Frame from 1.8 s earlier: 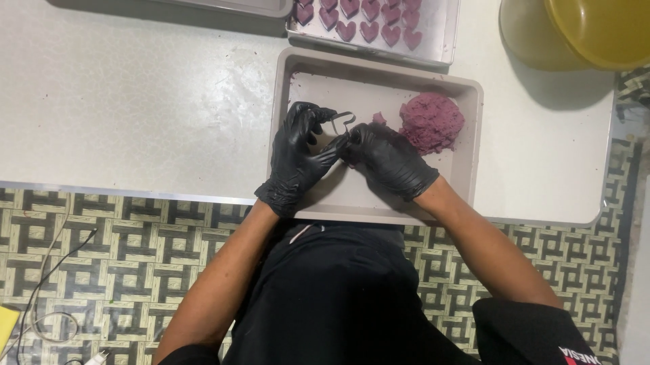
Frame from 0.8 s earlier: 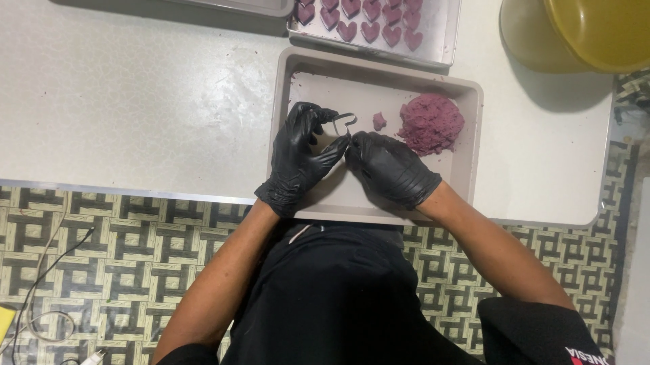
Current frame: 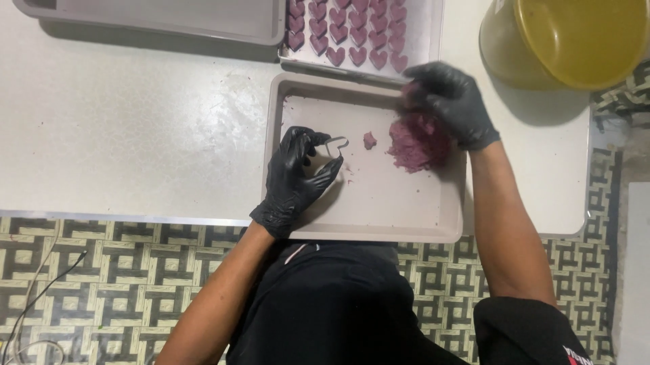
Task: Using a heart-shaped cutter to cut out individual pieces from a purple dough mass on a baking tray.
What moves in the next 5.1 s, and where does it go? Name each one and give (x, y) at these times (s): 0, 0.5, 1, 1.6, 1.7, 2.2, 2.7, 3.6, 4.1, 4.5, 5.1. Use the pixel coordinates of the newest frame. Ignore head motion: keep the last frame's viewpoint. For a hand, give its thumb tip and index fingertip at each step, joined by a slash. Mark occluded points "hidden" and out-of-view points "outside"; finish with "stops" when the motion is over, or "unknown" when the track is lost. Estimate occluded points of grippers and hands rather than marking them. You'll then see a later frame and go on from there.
metal heart-shaped cutter: (336, 147) (339, 147) (339, 148) (338, 147) (337, 145) (338, 163) (336, 148) (340, 174) stops
purple dough heart: (409, 91) outside outside outside stops
small piece of purple dough: (369, 140) (369, 140) (369, 140) (369, 140) (369, 140) hidden hidden (369, 169) (350, 170) (344, 169) (342, 171)
left hand: (338, 160)/(326, 137) (341, 150)/(331, 140) (339, 148)/(325, 133) (337, 151)/(328, 134) (338, 148)/(326, 131) (337, 176)/(327, 159) (338, 159)/(326, 139) (332, 181)/(333, 170) (337, 182)/(336, 166) (334, 182)/(335, 166) (331, 176)/(335, 170)
right hand: (415, 94)/(409, 79) outside outside outside outside (363, 150)/(360, 138) (353, 206)/(353, 201) (359, 181)/(353, 163) (350, 173)/(344, 159) (343, 171)/(339, 163) (363, 167)/(358, 149)

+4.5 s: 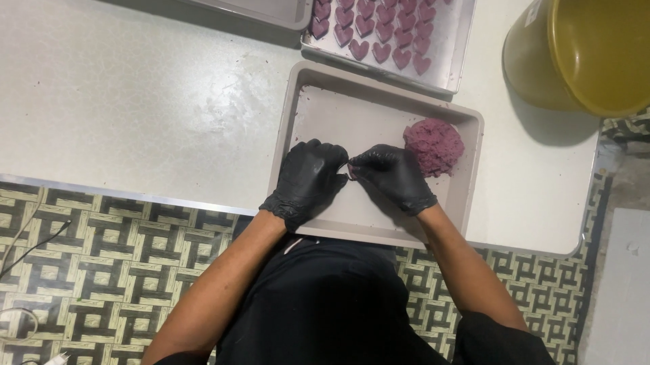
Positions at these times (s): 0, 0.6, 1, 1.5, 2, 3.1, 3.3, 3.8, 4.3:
left hand: (342, 182)/(345, 166) (340, 176)/(346, 170) (357, 192)/(340, 167) (348, 180)/(339, 165) (346, 180)/(344, 168) (343, 180)/(336, 178) (345, 204)/(338, 174) (361, 213)/(351, 163) (359, 212)/(349, 165)
right hand: (352, 172)/(350, 163) (374, 171)/(371, 151) (363, 165)/(356, 153) (352, 167)/(349, 155) (358, 166)/(349, 159) (367, 162)/(361, 153) (369, 168)/(366, 156) (363, 182)/(358, 171) (359, 159)/(356, 151)

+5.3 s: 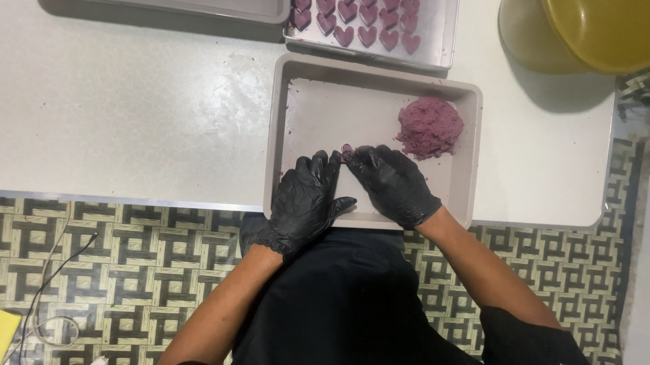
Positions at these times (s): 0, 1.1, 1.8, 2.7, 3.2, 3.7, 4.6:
left hand: (356, 200)/(338, 151) (344, 196)/(336, 145) (363, 202)/(340, 155) (336, 187)/(338, 143) (345, 172)/(348, 148) (344, 170)/(345, 153) (348, 166)/(350, 147)
right hand: (359, 172)/(348, 160) (351, 153)/(343, 141) (342, 152)/(342, 145) (346, 165)/(350, 148) (361, 162)/(359, 154) (352, 158)/(357, 151) (411, 137)/(412, 125)

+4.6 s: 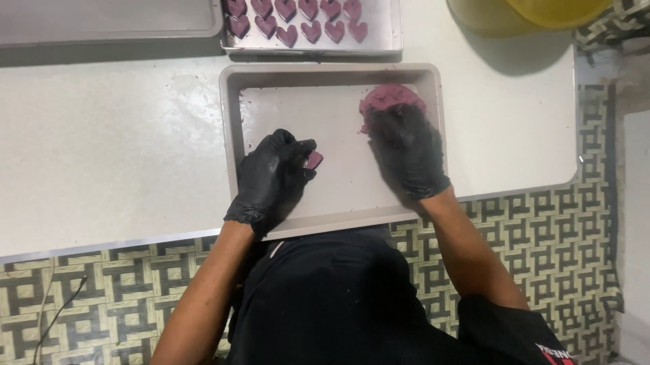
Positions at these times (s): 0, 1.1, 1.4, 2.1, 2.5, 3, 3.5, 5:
right hand: (371, 132)/(370, 119) (326, 160)/(318, 143) (313, 157)/(307, 148) (313, 149)/(311, 146) (317, 160)/(311, 151) (326, 157)/(319, 146) (330, 166)/(323, 141) (316, 154)/(308, 133)

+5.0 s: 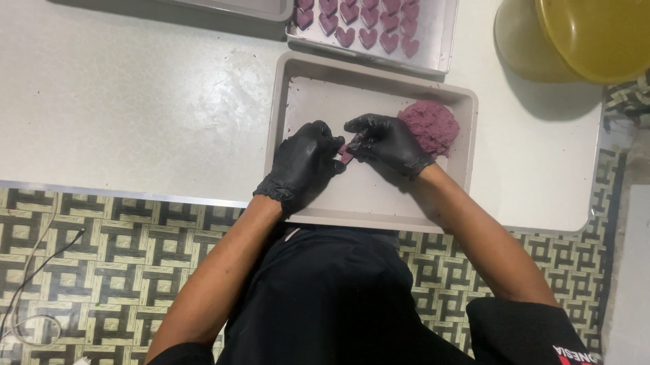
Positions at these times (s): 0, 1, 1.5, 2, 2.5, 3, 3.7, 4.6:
left hand: (345, 171)/(342, 155) (346, 169)/(337, 148) (344, 171)/(341, 151) (350, 191)/(355, 148) (344, 191)/(341, 134) (346, 183)/(337, 131) (340, 191)/(341, 140) (349, 193)/(347, 141)
right hand: (351, 149)/(348, 128) (351, 135)/(340, 123) (372, 148)/(357, 123) (409, 153)/(408, 135) (369, 162)/(353, 148) (358, 177)/(342, 158) (338, 173)/(358, 157) (373, 162)/(377, 137)

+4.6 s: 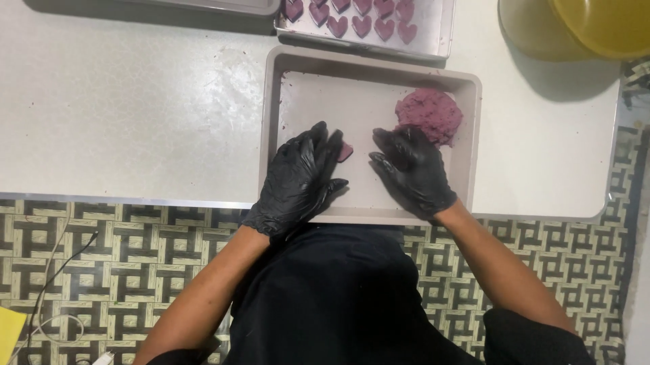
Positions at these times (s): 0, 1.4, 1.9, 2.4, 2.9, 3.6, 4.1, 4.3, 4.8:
left hand: (348, 189)/(343, 136) (354, 202)/(335, 155) (352, 199)/(336, 155) (346, 178)/(333, 155) (337, 165)/(334, 155) (346, 161)/(337, 139) (343, 164)/(336, 145) (343, 163)/(338, 141) (342, 162)/(339, 137)
right hand: (370, 156)/(373, 130) (332, 144)/(342, 125) (328, 141)/(340, 124) (356, 141)/(351, 135) (346, 160)/(341, 141) stops

